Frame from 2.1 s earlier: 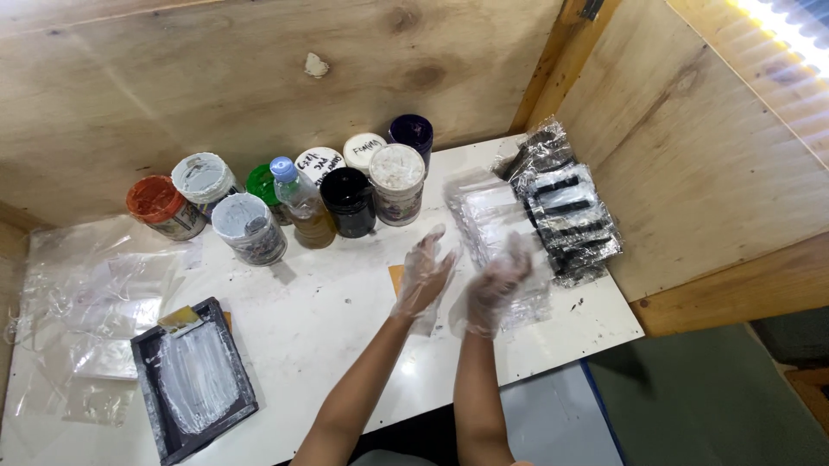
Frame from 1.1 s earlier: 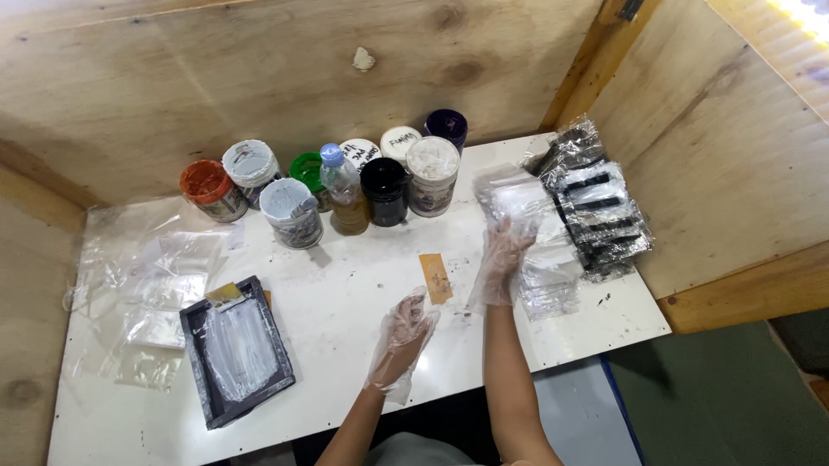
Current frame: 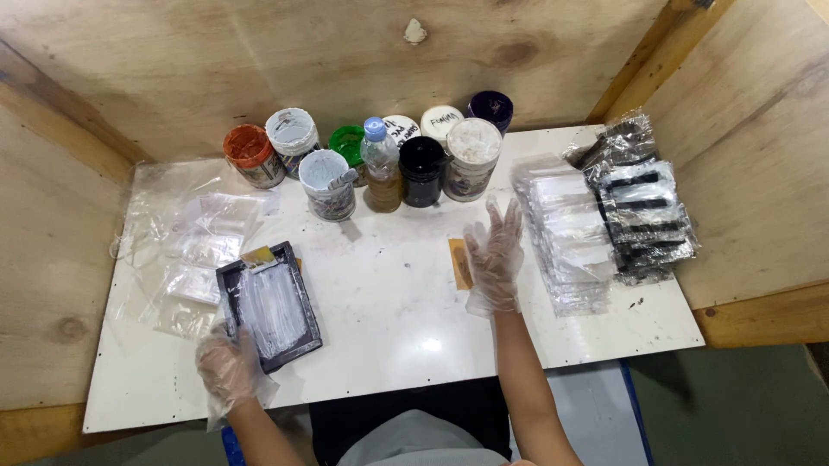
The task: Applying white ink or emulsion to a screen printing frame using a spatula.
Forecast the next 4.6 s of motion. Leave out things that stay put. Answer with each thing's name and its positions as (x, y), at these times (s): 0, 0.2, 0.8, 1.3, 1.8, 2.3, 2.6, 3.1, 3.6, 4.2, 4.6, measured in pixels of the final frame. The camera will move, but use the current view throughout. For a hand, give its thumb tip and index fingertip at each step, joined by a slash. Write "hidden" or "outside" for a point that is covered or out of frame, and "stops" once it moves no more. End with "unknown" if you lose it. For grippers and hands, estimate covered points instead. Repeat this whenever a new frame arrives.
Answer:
dark screen printing frame with white ink: (269, 308) (270, 311) (430, 283) (484, 268) (503, 258) stops
small yellow squeegee spatula: (258, 256) (260, 258) (435, 235) (488, 221) (494, 210) stops
clear plastic strip: hidden hidden hidden hidden hidden (234, 263) (221, 254) (218, 256) (201, 251) (291, 251) (373, 248)
left hand: (240, 326)/(224, 328) (237, 325)/(230, 330) (394, 281)/(392, 290) (466, 281)/(456, 265) (350, 243)/(326, 227) (252, 247)/(235, 258) (250, 246)/(239, 249) (254, 255)/(226, 247) (228, 248)/(200, 240) (300, 238)/(294, 239) (330, 258)/(317, 260)
right hand: (466, 229)/(492, 203) (490, 227)/(506, 203) (510, 228)/(523, 216) (494, 246)/(512, 216) (392, 278)/(396, 246) (431, 247)/(438, 225) (428, 246)/(437, 225) (426, 245)/(436, 224) (429, 245)/(438, 224) (428, 252)/(430, 228) (418, 257)/(425, 232)

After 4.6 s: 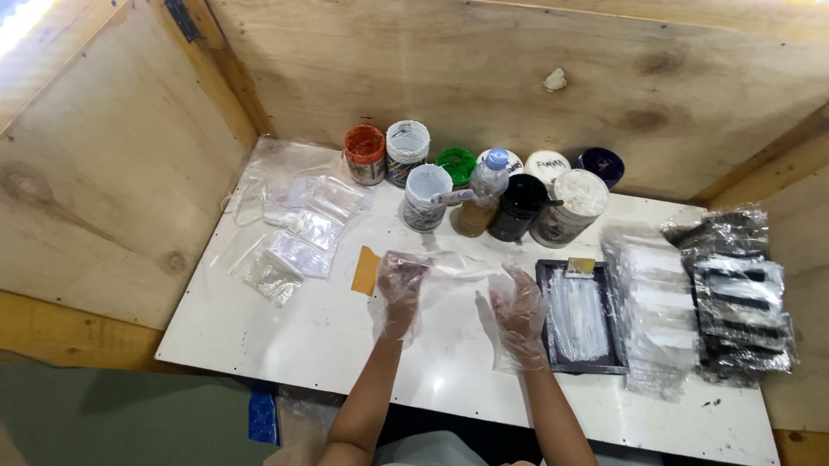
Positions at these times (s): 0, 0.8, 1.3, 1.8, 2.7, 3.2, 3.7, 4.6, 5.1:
clear plastic strip: (456, 267) (467, 295) (473, 295) (457, 293) (445, 298) (444, 300) (435, 296) (451, 302) (446, 297)
left hand: (419, 264)/(406, 263) (455, 303)/(449, 301) (469, 327)/(456, 302) (413, 314)/(406, 290) (378, 273)/(367, 262) (385, 269)/(376, 263) (377, 266)/(368, 258) (407, 297)/(404, 283) (396, 295)/(393, 286)
right hand: (491, 288)/(505, 266) (519, 281)/(508, 266) (502, 286)/(520, 263) (523, 279)/(539, 265) (498, 326)/(538, 286) (519, 331)/(552, 304) (466, 311)/(488, 272) (422, 342)/(422, 307) (464, 321)/(477, 287)

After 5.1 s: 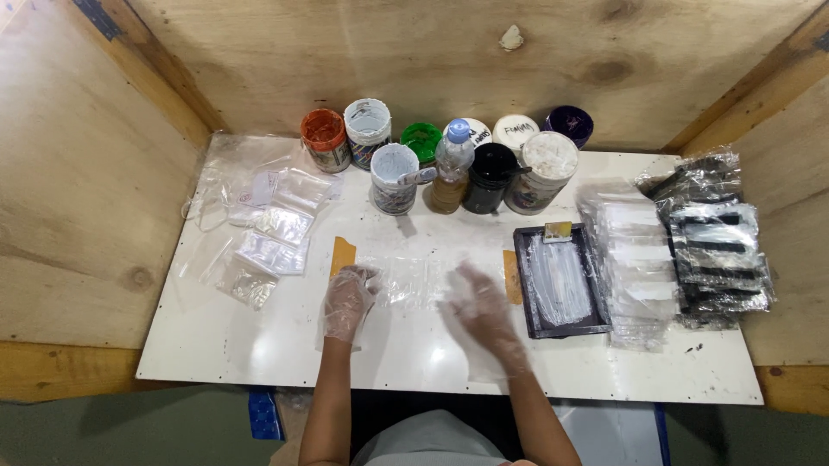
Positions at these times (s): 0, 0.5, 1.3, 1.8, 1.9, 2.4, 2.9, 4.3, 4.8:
dark screen printing frame with white ink: (561, 281) (557, 280) (541, 278) (487, 289) stops
small yellow squeegee spatula: (558, 230) (558, 230) (554, 227) (493, 236) stops
clear plastic strip: (427, 281) (437, 283) (452, 291) stops
left hand: (378, 284)/(374, 275) (371, 280)/(355, 281) (399, 281)/(386, 250) (426, 295)/(418, 260) (425, 296)/(420, 261) (433, 298)/(428, 266) (466, 308)/(451, 259) (376, 256)/(381, 225) (457, 284)/(446, 263)
right hand: (446, 304)/(456, 268) (584, 305)/(602, 293) (570, 294)/(586, 287) (518, 303)/(530, 297) (515, 306)/(527, 300) (514, 304)/(527, 297) (529, 287)/(549, 266) (397, 328)/(401, 314) (518, 270)/(496, 247)

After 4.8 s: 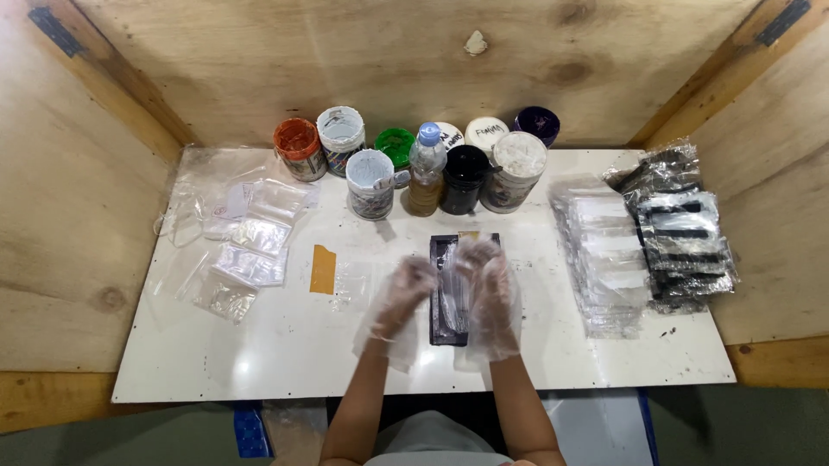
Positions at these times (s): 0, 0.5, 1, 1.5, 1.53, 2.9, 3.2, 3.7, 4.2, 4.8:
small yellow squeegee spatula: (469, 237) (469, 237) (469, 237) (472, 240) (471, 240) (473, 306) (475, 319) (475, 300) (476, 314) (475, 316)
left hand: (437, 284)/(426, 264) (495, 353)/(486, 353) (483, 332)/(468, 332) (453, 329)/(439, 273) stops
right hand: (493, 264)/(472, 244) (549, 265)/(525, 219) (506, 237)/(521, 213) (476, 239)/(470, 227) (473, 239)/(468, 227) (509, 306)/(503, 299) (492, 318)/(494, 319) (478, 305)/(484, 307) (494, 310)/(497, 312) (485, 313)/(489, 318)

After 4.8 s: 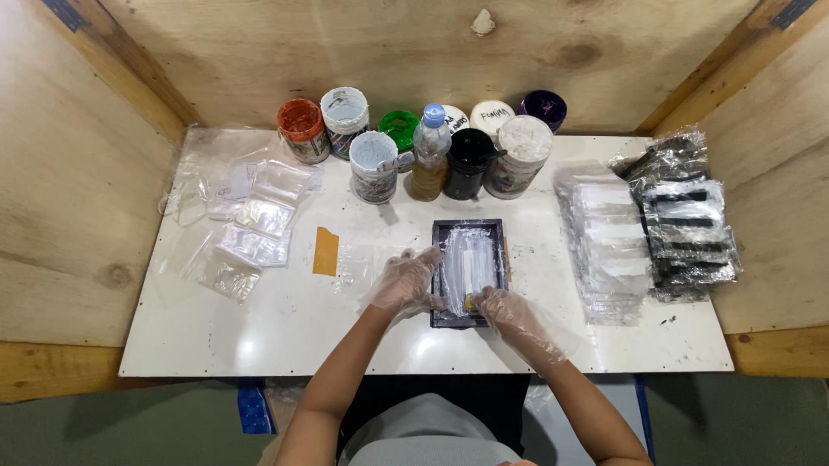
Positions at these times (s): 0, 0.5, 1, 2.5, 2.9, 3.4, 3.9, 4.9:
dark screen printing frame with white ink: (470, 273) (468, 272) (469, 273) (471, 275) (467, 272) (466, 271) (466, 270) (502, 269)
small yellow squeegee spatula: (473, 302) (475, 289) (474, 297) (472, 225) (470, 222) (470, 222) (470, 222) (516, 217)
left hand: (446, 310)/(439, 255) (446, 309)/(438, 256) (445, 310)/(438, 256) (446, 317)/(437, 262) (440, 313)/(435, 254) (419, 264)/(408, 229) (417, 274)/(405, 243) (409, 264)/(394, 231)
right hand: (483, 299)/(487, 304) (493, 294)/(492, 295) (491, 298)/(489, 299) (480, 231)/(487, 210) (493, 261)/(510, 246) (492, 261)/(504, 252) (493, 261)/(502, 253) (531, 262)/(540, 262)

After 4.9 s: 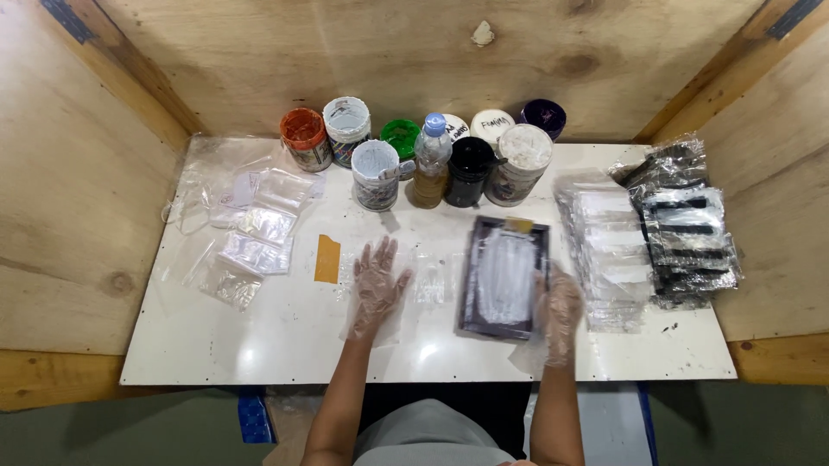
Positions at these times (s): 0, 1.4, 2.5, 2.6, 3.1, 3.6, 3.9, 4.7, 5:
dark screen printing frame with white ink: (504, 278) (427, 279) stops
small yellow squeegee spatula: (518, 227) (431, 232) (431, 236) (435, 238) (431, 266) (436, 309) (432, 273) (434, 307) (435, 297)
left hand: (411, 274)/(396, 240) (387, 275)/(381, 264) (385, 285)/(402, 256) (387, 280)/(404, 257) (395, 274)/(405, 256) (393, 283)/(404, 258) (392, 274)/(405, 254) (394, 287)/(404, 256) (393, 284)/(403, 255)
right hand: (534, 272)/(542, 271) (459, 268)/(466, 262) (435, 231)/(440, 235) (445, 238)/(451, 243) (440, 258)/(453, 267) (447, 311)/(457, 314) (435, 260)/(445, 279) (440, 310)/(443, 313) (446, 286)/(455, 288)

